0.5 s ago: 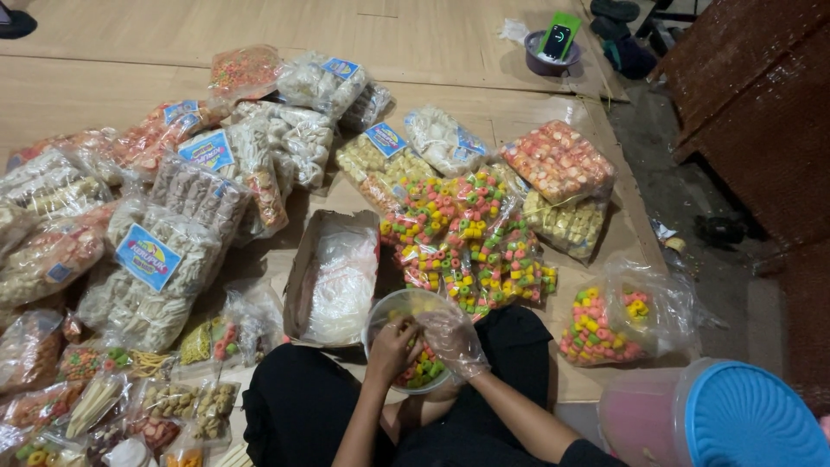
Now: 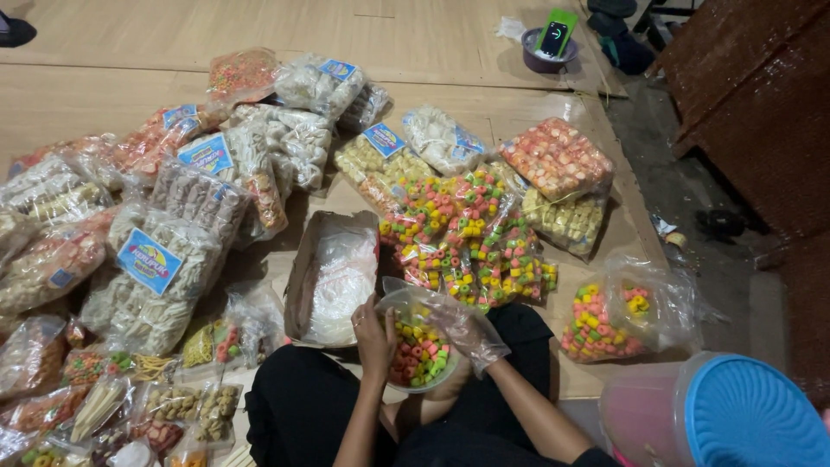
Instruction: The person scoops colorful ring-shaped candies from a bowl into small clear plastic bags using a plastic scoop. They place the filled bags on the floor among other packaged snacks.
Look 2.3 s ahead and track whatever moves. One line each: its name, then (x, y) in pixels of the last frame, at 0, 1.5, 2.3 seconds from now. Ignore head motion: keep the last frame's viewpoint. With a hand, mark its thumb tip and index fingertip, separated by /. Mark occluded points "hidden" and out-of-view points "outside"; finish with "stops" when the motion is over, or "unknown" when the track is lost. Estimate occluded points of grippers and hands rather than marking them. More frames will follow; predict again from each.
left hand: (391, 312)/(378, 295) (397, 340)/(397, 307) (398, 317)/(397, 302)

